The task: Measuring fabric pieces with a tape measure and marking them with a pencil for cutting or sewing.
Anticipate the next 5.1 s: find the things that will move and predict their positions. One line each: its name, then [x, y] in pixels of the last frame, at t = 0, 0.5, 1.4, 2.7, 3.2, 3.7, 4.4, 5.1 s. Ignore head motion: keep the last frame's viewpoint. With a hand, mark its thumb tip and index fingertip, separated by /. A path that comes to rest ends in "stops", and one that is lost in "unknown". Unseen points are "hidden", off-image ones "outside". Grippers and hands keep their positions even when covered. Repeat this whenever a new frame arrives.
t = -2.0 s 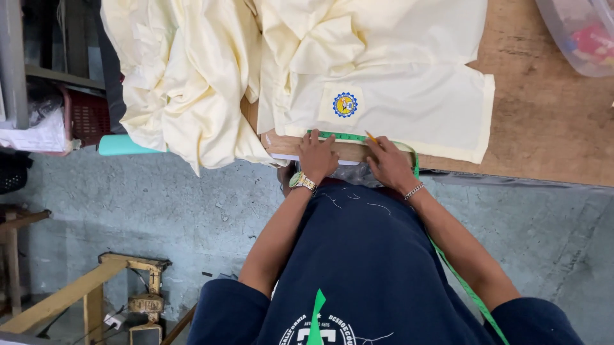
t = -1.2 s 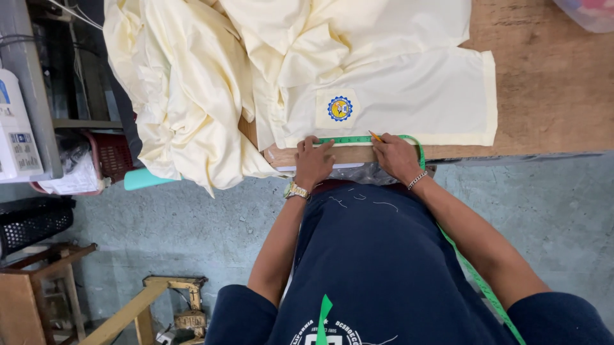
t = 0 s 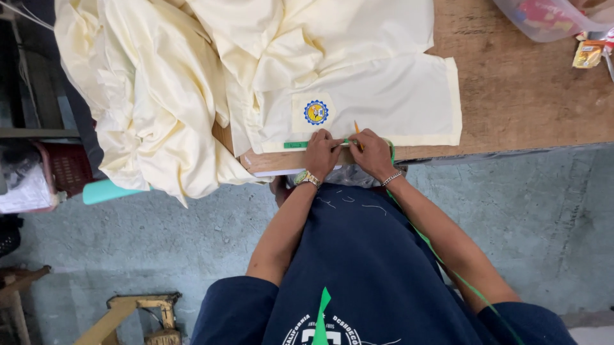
green tape measure: [391, 151] [379, 141] [382, 144] [374, 189] [373, 174] [382, 180] [397, 142] [397, 143]
orange pencil: [358, 132] [368, 154] [354, 152] [345, 145] [401, 142] [404, 136] [413, 130] [395, 138]
left hand: [341, 146]/[342, 142] [340, 146]/[342, 141] [340, 142]/[340, 140] [341, 143]/[341, 139] [341, 154]/[339, 143] [345, 170]/[340, 144] [344, 171]/[341, 158] [356, 159]/[355, 158]
right hand: [350, 145]/[349, 139] [360, 151]/[355, 142] [349, 151]/[346, 145] [344, 145]/[353, 151] [401, 143]/[394, 138] [393, 150]/[395, 146] [405, 143]/[403, 140] [388, 152]/[388, 140]

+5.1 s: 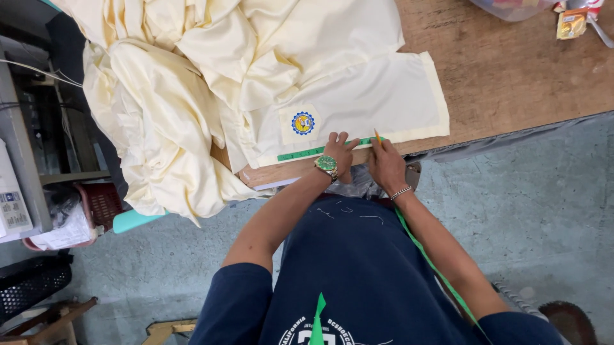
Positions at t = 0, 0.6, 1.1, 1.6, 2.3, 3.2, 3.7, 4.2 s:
green tape measure: [382, 142] [393, 189] [398, 192] [393, 140] [391, 140] [383, 139] [392, 138] [394, 193]
orange pencil: [377, 137] [379, 133] [379, 131] [380, 142] [376, 153] [379, 144] [370, 143] [366, 141]
left hand: [346, 163]/[345, 162] [357, 158]/[361, 145] [357, 149]/[359, 144] [360, 145]/[358, 144] stops
right hand: [373, 151]/[371, 140] [373, 143]/[375, 142] [372, 142]/[373, 142] [374, 150]/[372, 138] [370, 151]/[367, 143] [373, 142]/[376, 142] [367, 141]/[373, 148] [367, 140]/[375, 150]

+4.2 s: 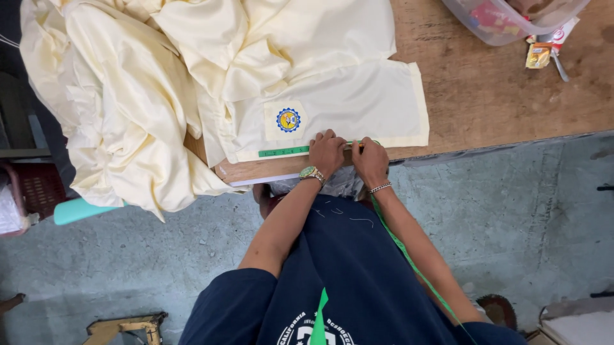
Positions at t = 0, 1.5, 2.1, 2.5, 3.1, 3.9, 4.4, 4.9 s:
green tape measure: [374, 196] [393, 154] [397, 162] [401, 164] [397, 167] [397, 170] [397, 177] [398, 179]
orange pencil: [353, 144] [401, 153] [414, 138] [415, 140] [419, 144] [385, 177] [391, 180] [397, 176]
left hand: [344, 145]/[344, 144] [355, 165]/[345, 156] [354, 167]/[348, 157] [354, 165]/[348, 156] [353, 162]/[350, 157] [370, 149]/[373, 147] stops
right hand: [354, 143]/[361, 153] [395, 157]/[396, 156] [403, 137]/[406, 140] [404, 143]/[408, 147] [403, 143]/[410, 146] [377, 178]/[378, 179] [384, 179]/[381, 182] [392, 172]/[383, 177]

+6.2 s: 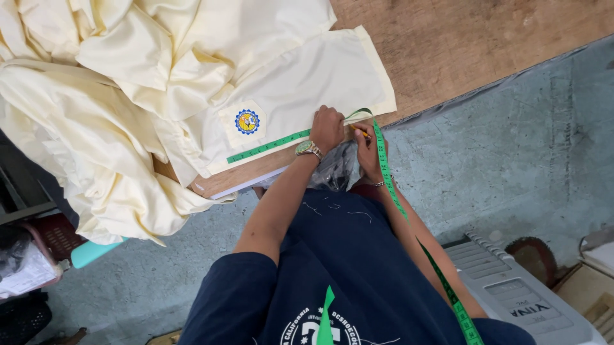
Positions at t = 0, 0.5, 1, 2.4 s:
green tape measure: [381, 149] [376, 147] [370, 126] [362, 128]
orange pencil: [362, 132] [358, 131] [357, 124] [368, 156]
cream shirt with blue badge: [262, 71] [262, 71] [262, 71] [245, 59]
left hand: [342, 122]/[340, 123] [342, 120]/[340, 122] [269, 109]/[267, 105] [166, 111]/[150, 111]
right hand: [357, 129]/[354, 124] [353, 127]/[348, 121] [350, 123]/[353, 123] [362, 155]/[359, 155]

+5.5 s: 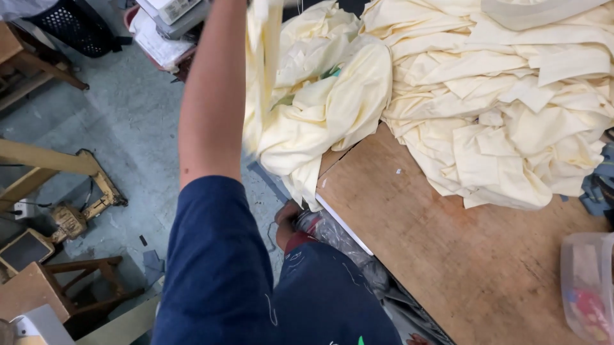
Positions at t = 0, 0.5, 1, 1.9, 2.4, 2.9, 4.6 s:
orange pencil: hidden hidden hidden outside [438, 323] [503, 265] [565, 340]
cream shirt with blue badge: [263, 62] [317, 31] [314, 74] stops
cream shirt with blue badge: [336, 110] [336, 110] [333, 124] [368, 178] [389, 184] [442, 205] [505, 187]
left hand: [214, 17]/[215, 39] [271, 48]/[268, 48] [349, 129]/[349, 121] [393, 190]/[386, 173] [452, 165]/[441, 170] [573, 238]/[560, 238] [405, 122]/[403, 127]

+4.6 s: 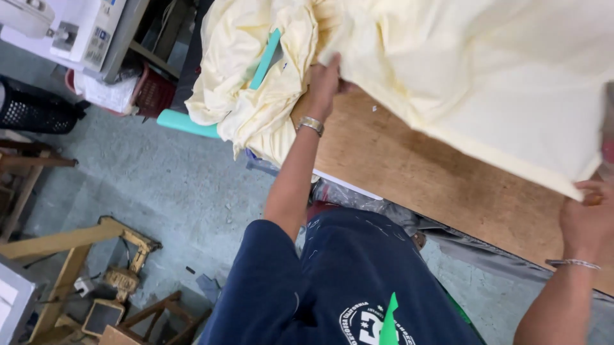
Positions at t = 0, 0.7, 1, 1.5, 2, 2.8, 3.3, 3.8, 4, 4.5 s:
green tape measure: [459, 311] [459, 311] [459, 311] [459, 311] [459, 311] [459, 311] [452, 282] [396, 197] [401, 211] [423, 187]
orange pencil: [593, 198] [526, 204] [490, 215] [488, 221] [457, 221] [449, 260] [434, 249] [428, 218] [435, 220] [471, 197]
cream shirt with blue badge: [470, 72] [424, 95] [416, 114] [412, 117] [411, 123] stops
left hand: [339, 54]/[343, 60] [314, 98]/[312, 110] [304, 130]/[306, 134] [322, 145]/[317, 128] [326, 147]/[322, 135] [386, 182]/[385, 180] [457, 250]/[469, 264] unknown
right hand: [578, 191]/[582, 174] [514, 204]/[521, 199] [484, 226]/[485, 218] [476, 210]/[477, 217] [449, 215]/[448, 222] [431, 258]/[437, 261] [417, 251]/[431, 262] [410, 216]/[425, 229] [412, 222]/[427, 232] [448, 201]/[462, 212]

